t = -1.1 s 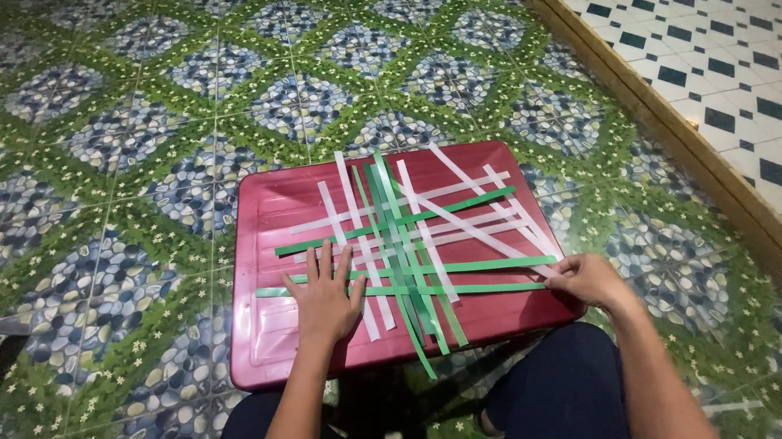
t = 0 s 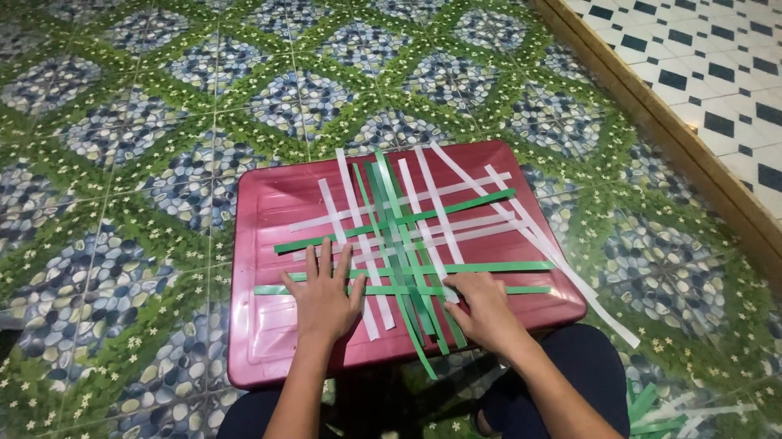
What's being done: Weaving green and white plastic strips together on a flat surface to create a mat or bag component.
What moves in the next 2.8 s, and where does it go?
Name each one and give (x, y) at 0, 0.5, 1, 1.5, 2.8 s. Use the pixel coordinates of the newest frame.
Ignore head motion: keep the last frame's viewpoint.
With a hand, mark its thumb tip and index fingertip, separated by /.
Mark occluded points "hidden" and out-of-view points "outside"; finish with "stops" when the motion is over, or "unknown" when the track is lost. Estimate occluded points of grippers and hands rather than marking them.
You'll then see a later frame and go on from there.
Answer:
right hand: (447, 307)/(444, 283) (450, 298)/(445, 278) (457, 294)/(445, 283) (464, 298)/(453, 281) (463, 287)/(452, 288)

